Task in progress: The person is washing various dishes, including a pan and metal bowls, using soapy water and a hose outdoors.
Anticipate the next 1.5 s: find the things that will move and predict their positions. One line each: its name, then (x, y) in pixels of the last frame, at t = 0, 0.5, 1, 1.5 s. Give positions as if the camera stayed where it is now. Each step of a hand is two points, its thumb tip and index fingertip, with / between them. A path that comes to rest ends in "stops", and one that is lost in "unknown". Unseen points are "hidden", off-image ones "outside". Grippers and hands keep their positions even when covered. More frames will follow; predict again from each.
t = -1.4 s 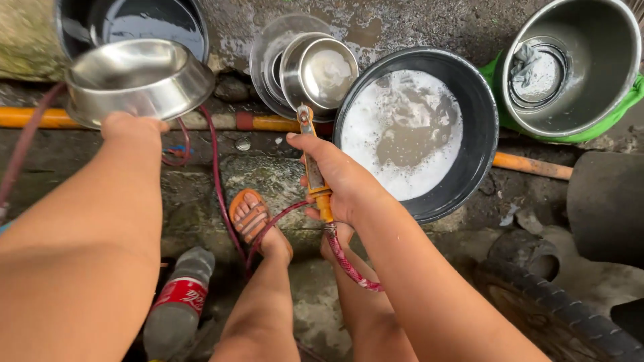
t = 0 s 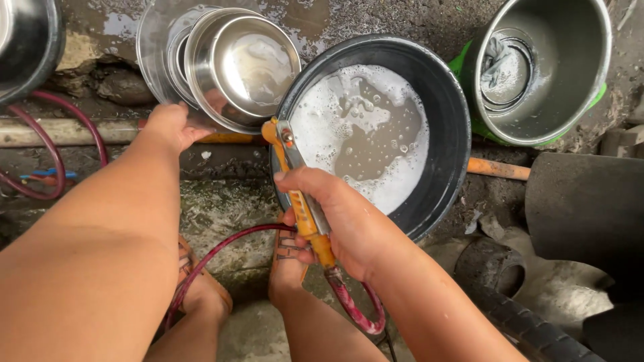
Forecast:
stack of steel bowls and clear lid: (223, 66) outside hidden hidden
orange spray nozzle with red hose: (299, 193) (320, 210) (382, 300) (464, 355)
left hand: (182, 103)/(192, 101) (152, 97)/(119, 53) (276, 142)/(262, 54) (412, 200)/(404, 121)
right hand: (285, 175)/(285, 197) (305, 204)/(306, 214) (374, 314)/(367, 308) (460, 353)/(446, 352)

